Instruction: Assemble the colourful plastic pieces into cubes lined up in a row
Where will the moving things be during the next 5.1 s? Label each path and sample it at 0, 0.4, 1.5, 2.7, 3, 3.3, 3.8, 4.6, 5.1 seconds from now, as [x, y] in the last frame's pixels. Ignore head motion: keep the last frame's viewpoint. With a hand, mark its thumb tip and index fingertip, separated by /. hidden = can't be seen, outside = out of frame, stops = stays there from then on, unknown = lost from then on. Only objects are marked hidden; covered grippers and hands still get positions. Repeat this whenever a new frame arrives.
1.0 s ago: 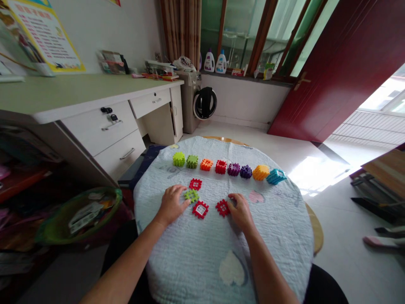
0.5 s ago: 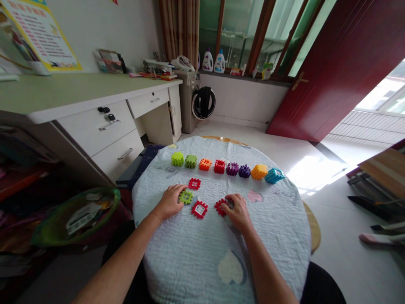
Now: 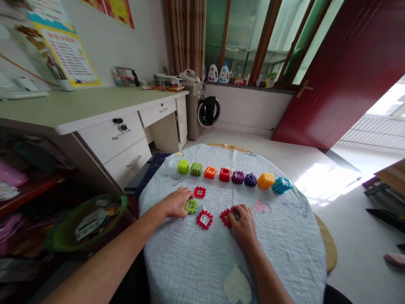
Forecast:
green square plastic piece: [191, 205] [195, 168] stops
red square plastic piece: [227, 218] [227, 218] [227, 217] [202, 218] [204, 218] [218, 188] [225, 167] stops
red square piece with white centre: [204, 220] [204, 220] [204, 220] [202, 220] [203, 220] [218, 190] [225, 170] hidden hidden
red square plastic piece: [200, 193] [200, 193] [200, 193] [200, 193] [200, 193] [200, 193] [200, 193] [202, 190] [214, 202]
left hand: [184, 212]/[191, 203] [191, 174]/[195, 166] [187, 195]/[195, 188] [185, 208]/[191, 202] stops
right hand: [231, 213]/[230, 212] [232, 212]/[230, 212] [233, 212]/[231, 213] [200, 224]/[201, 216] [202, 225]/[202, 214] [218, 198]/[215, 187] [226, 174]/[224, 166] [200, 192]/[202, 195] [214, 208]/[213, 193]

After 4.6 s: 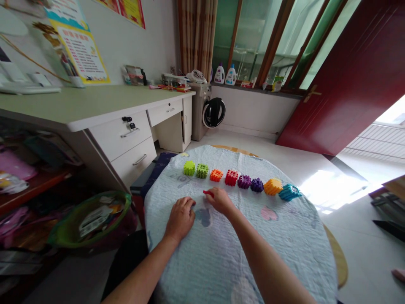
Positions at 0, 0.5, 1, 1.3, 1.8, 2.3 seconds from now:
red square plastic piece: [208, 193] [220, 206] [232, 174] stops
right hand: [206, 195]/[207, 198] [219, 213]/[219, 197] [230, 180]/[231, 171] [233, 176]/[233, 170] [232, 179]/[231, 168] [233, 243]/[228, 223]

